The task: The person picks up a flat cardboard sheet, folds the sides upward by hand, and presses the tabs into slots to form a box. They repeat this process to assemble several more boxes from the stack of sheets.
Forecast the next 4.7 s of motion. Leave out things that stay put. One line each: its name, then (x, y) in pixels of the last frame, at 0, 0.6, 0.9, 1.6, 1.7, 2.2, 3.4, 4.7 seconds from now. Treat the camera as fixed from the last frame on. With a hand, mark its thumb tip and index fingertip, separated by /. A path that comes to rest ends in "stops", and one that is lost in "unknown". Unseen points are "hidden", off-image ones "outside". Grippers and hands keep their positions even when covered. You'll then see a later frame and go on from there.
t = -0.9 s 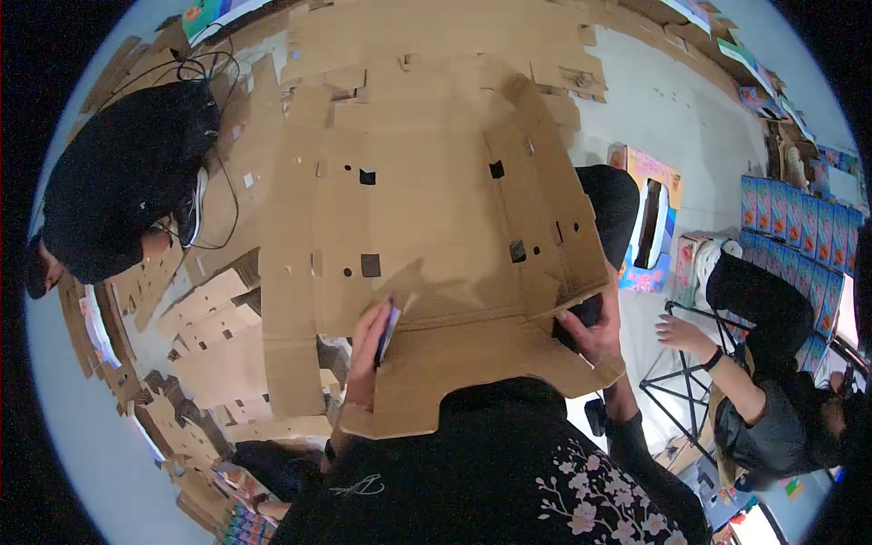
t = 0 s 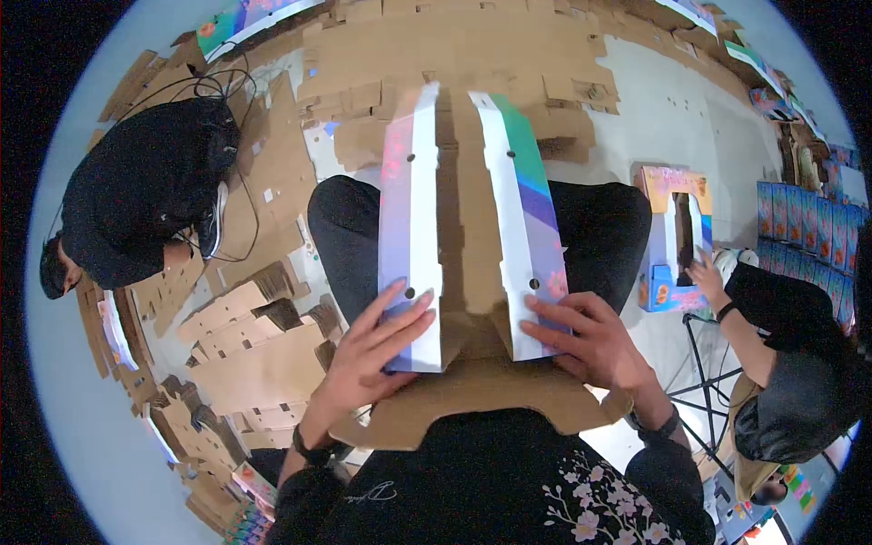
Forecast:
colorful printed cardboard peach box: (470, 252) (478, 241) (482, 239) (482, 236) (482, 235) (482, 233) (476, 212) (439, 205)
left hand: (413, 372)/(422, 306) (411, 335)/(408, 279) (411, 286)/(395, 250) (393, 259)/(404, 241) (395, 259)/(404, 240) (402, 260)/(399, 232) (395, 316)/(381, 274) (545, 346)/(542, 318)
right hand: (558, 354)/(530, 319) (547, 325)/(553, 277) (565, 274)/(573, 248) (568, 257)/(560, 246) (568, 257)/(561, 244) (566, 258)/(563, 238) (565, 304)/(577, 251) (572, 352)/(581, 310)

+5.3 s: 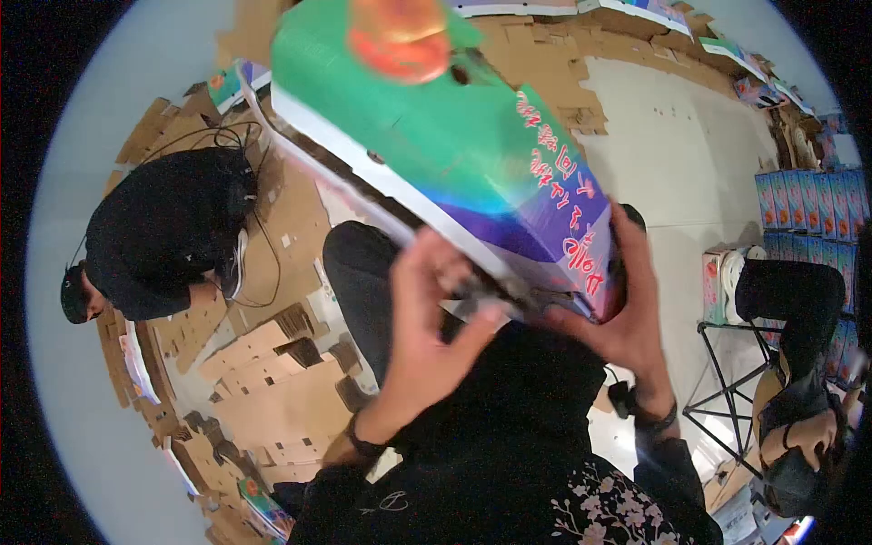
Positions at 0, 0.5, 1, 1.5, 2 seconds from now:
colorful printed cardboard peach box: (443, 170) (473, 199) (498, 85) (486, 233) (490, 267)
left hand: (490, 307)/(428, 232) (357, 243)/(312, 179) (219, 127)/(271, 55) (400, 235)/(420, 217) (393, 347)/(365, 317)
right hand: (557, 309)/(609, 205) (640, 301)/(661, 185) (547, 275)/(676, 161) (566, 246)/(556, 217) (595, 345)/(613, 304)

